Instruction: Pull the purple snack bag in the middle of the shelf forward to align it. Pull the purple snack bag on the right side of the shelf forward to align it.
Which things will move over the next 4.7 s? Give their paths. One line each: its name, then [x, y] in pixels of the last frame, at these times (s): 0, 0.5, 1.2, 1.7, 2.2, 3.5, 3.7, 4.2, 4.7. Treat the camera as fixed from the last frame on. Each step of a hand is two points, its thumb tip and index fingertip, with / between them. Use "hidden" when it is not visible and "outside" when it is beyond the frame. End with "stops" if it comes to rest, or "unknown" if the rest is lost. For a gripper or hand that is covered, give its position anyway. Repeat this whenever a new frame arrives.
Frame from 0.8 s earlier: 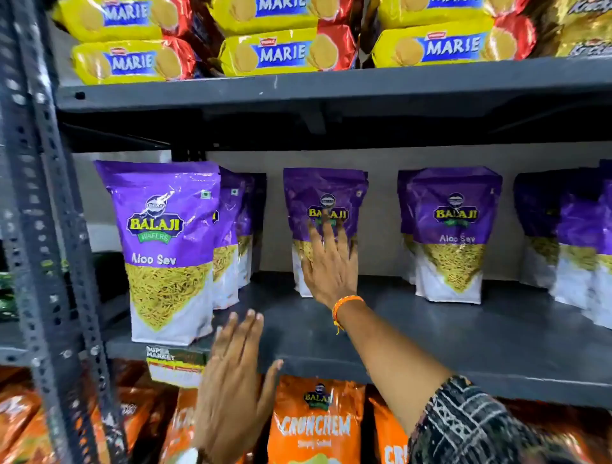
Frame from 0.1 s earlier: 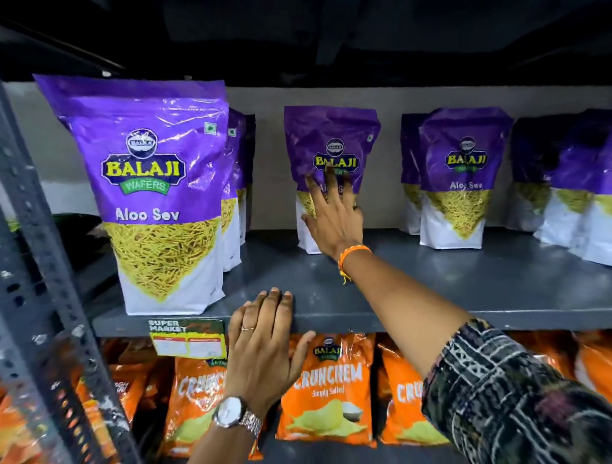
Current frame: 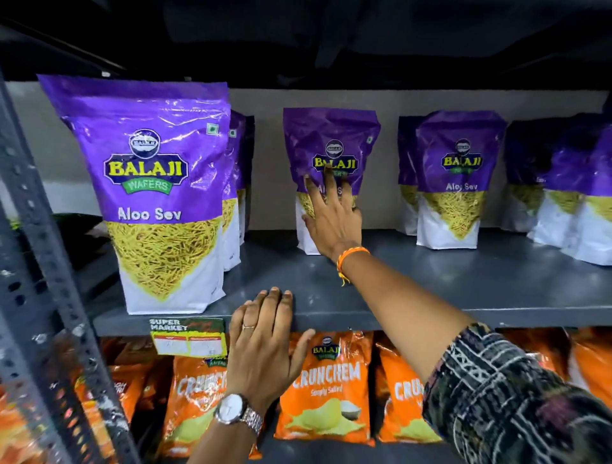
purple Balaji Aloo Sev bag: [331, 179] [343, 186] [382, 212] [360, 199] [354, 195] [348, 194] stops
left hand: [306, 325]/[280, 297] [306, 326]/[280, 300] [308, 326]/[280, 300] [309, 326]/[280, 299] [304, 327]/[280, 299] [427, 328]/[409, 283] [455, 317]/[427, 279] [449, 314]/[416, 292] [449, 313]/[415, 294]
right hand: [305, 218]/[312, 178] [315, 231]/[320, 184] [331, 279]/[351, 215] [319, 260]/[338, 209] [314, 254]/[333, 204] [485, 194]/[503, 162] [465, 210]/[477, 174] [433, 209]/[447, 176] [438, 218]/[443, 181]

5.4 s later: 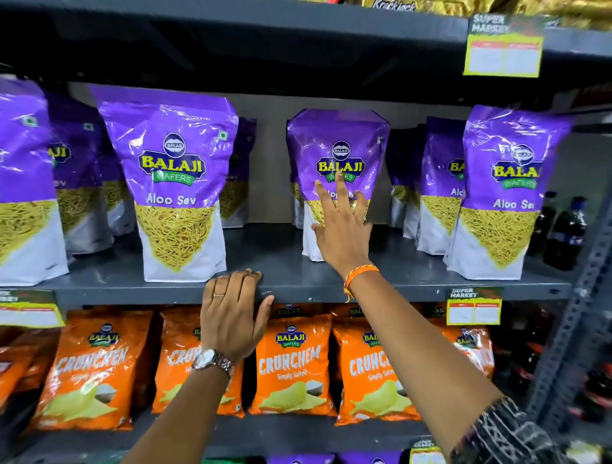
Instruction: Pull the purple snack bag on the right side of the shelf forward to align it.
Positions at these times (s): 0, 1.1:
purple Balaji Aloo Sev bag: [338, 184] [355, 189]
right hand: [318, 226]/[321, 183] [330, 241]/[336, 191]

